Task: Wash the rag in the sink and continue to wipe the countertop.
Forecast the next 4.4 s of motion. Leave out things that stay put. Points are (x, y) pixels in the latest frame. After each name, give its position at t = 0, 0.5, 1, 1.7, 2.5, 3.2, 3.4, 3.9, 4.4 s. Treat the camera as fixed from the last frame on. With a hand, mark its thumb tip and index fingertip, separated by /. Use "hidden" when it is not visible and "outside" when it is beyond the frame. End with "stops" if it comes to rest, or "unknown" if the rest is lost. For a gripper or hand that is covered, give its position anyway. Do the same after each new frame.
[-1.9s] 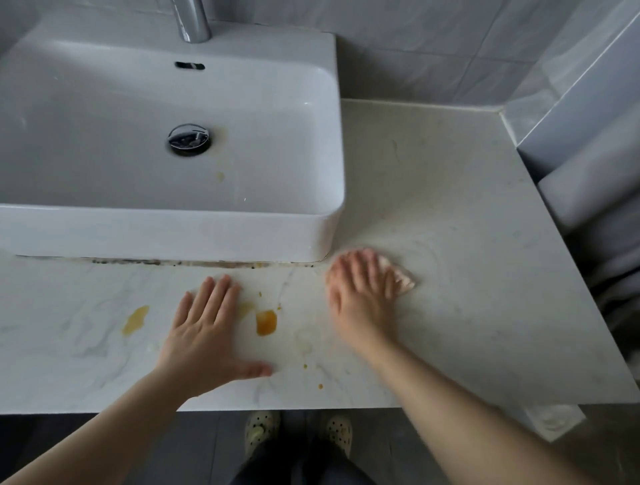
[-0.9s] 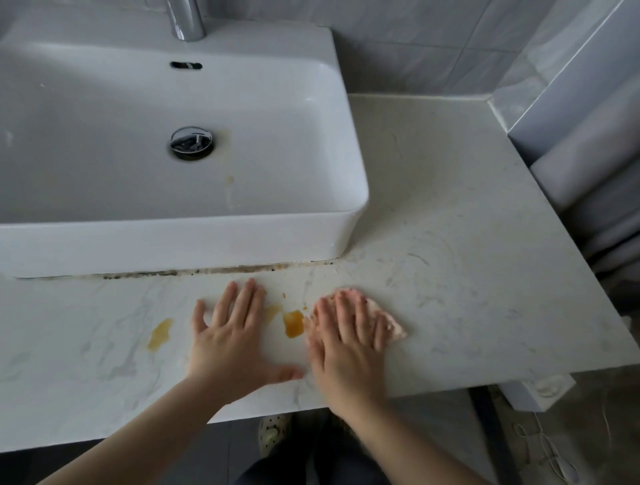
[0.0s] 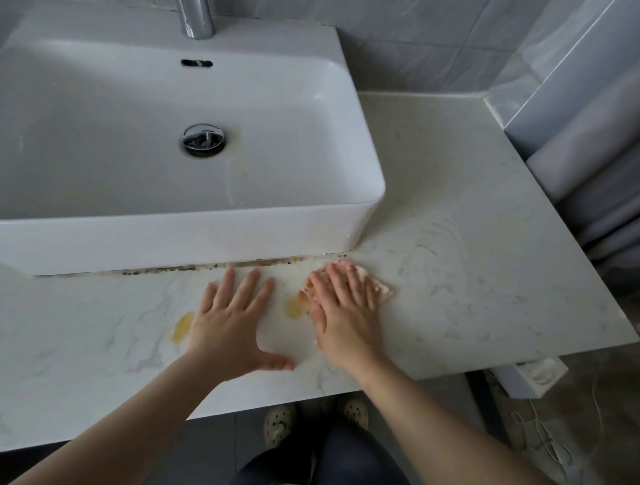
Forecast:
pink patterned rag: (345, 287) (330, 280) (383, 285) (408, 282) (266, 285) (355, 289) (250, 319) (253, 331) (297, 336)
left hand: (296, 366)/(270, 265) (297, 364)/(260, 263) (298, 365)/(264, 265) (302, 364)/(264, 267) (213, 373)/(195, 270) (200, 375)/(180, 269) (203, 377)/(182, 269) (194, 382)/(183, 270) (168, 388)/(171, 281)
right hand: (317, 302)/(317, 277) (316, 291)/(321, 264) (354, 296)/(354, 274) (363, 290)/(372, 271) (227, 299)/(246, 286) (322, 282)/(338, 258) (205, 335)/(218, 305) (231, 351)/(237, 318) (266, 357)/(269, 320)

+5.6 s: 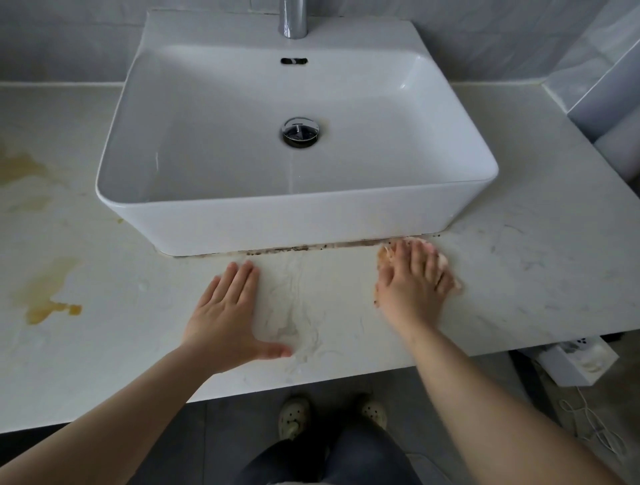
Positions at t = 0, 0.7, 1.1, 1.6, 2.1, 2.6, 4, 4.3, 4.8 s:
pink patterned rag: (416, 267) (412, 268) (449, 290) (351, 310) (299, 288) (251, 281) (288, 280) (273, 314) (370, 312)
left hand: (296, 348)/(252, 255) (301, 348)/(253, 254) (297, 352)/(258, 260) (208, 377)/(210, 272) (203, 380)/(194, 269) (202, 378)/(180, 269) (158, 390)/(149, 279) (162, 367)/(154, 278) (214, 352)/(199, 322)
right hand: (389, 262)/(402, 242) (362, 274)/(365, 250) (419, 294)/(420, 267) (320, 322)/(327, 297) (287, 289)/(293, 259) (211, 294)/(228, 260) (256, 285)/(267, 256) (262, 319)/(259, 290) (340, 319)/(342, 288)

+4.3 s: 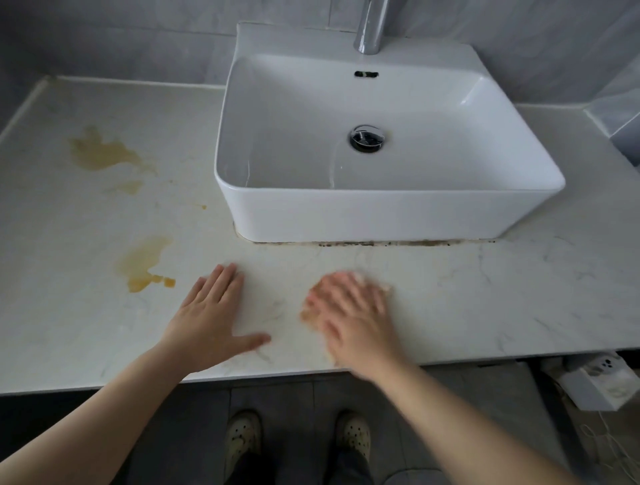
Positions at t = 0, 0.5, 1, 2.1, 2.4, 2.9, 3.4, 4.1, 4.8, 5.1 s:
pink patterned rag: (344, 301) (434, 306) (385, 304) (232, 309) (241, 280) (223, 269) (177, 253) (205, 284) (126, 304) outside
left hand: (268, 334)/(240, 259) (293, 331)/(272, 304) (297, 330)/(274, 302) (108, 341)/(52, 289) (85, 347)/(52, 294) (83, 347)/(57, 295) (76, 349)/(53, 294) (79, 345)/(50, 294) outside outside
right hand: (336, 304)/(328, 279) (408, 309)/(404, 282) (372, 309)/(365, 281) (191, 336)/(204, 305) (200, 300)/(219, 272) (189, 276)/(209, 252) (137, 277)/(152, 252) (178, 312)/(185, 282) (76, 331)/(100, 301) outside

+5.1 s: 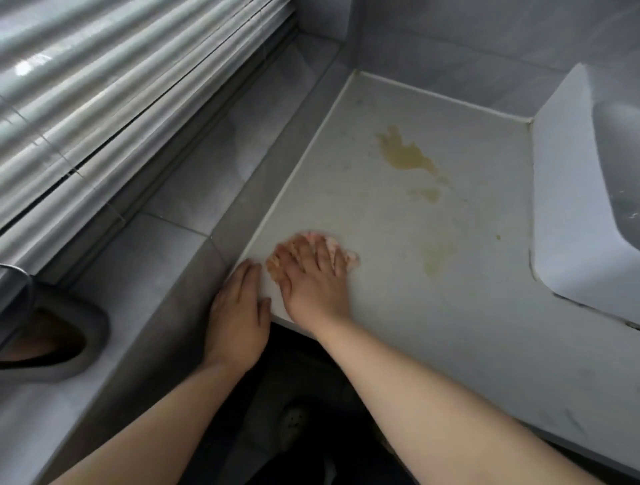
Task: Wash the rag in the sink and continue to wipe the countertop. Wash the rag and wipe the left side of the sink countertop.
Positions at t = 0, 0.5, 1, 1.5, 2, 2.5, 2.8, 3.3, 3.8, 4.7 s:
pink patterned rag: (310, 260) (455, 284) (501, 248) (493, 254) (456, 243) (445, 259) (452, 289) (453, 286) (477, 264) outside
left hand: (265, 292)/(254, 264) (326, 267)/(315, 236) (353, 264)/(325, 229) (350, 261)/(325, 227) (343, 260)/(324, 229) (338, 257)/(324, 229) (348, 263)/(333, 238) (394, 284)/(376, 264) (433, 263)/(415, 235) (478, 263)/(459, 228)
right hand: (281, 271)/(280, 249) (426, 286)/(425, 261) (475, 239)/(479, 223) (456, 246)/(460, 232) (424, 244)/(429, 230) (405, 273)/(406, 253) (422, 306)/(417, 278) (433, 297)/(425, 271) (462, 273)/(462, 258) (614, 187)/outside

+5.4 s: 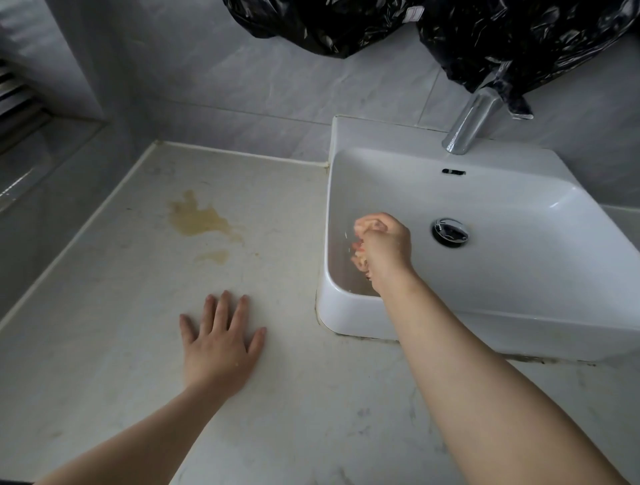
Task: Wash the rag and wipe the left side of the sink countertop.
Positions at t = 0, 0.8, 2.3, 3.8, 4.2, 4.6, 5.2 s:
pink patterned rag: (364, 248) (376, 265) (254, 354) (278, 364) (268, 364) (82, 341) (111, 334)
left hand: (260, 320)/(242, 287) (259, 322)/(242, 288) (214, 341)/(213, 325) (82, 423)/(90, 350) (4, 448)/outside outside outside/(9, 391)
right hand: (373, 240)/(360, 226) (382, 217)/(381, 240) (258, 329)/(266, 316) (249, 367)/(272, 345) (243, 366)/(268, 341) (52, 350)/(62, 314) (68, 362)/(95, 322)

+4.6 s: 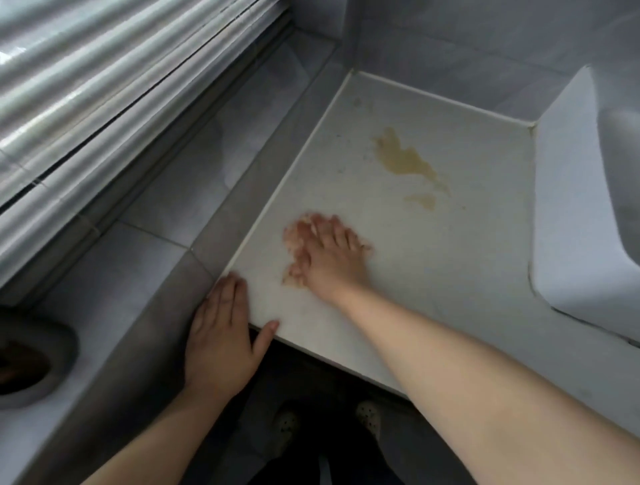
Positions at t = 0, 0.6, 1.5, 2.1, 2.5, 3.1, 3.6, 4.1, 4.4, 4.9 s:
pink patterned rag: (317, 248) (344, 249) (490, 222) (407, 205) (413, 199) (387, 231) (333, 236) (345, 178) (403, 196) (428, 186)
left hand: (274, 313)/(241, 292) (273, 292)/(269, 273) (348, 229)/(321, 191) (348, 225)/(321, 186) (335, 215)/(318, 188) (330, 216)/(316, 193) (289, 232)/(287, 219) (293, 232)/(292, 217) (334, 213)/(319, 195) (352, 195)/(334, 160)
right hand: (300, 249)/(301, 221) (320, 264)/(323, 235) (454, 216)/(468, 200) (388, 218)/(388, 199) (381, 205)/(383, 183) (366, 242)/(368, 222) (311, 243)/(307, 223) (323, 186)/(326, 163) (383, 196)/(389, 173) (409, 180)/(426, 164)

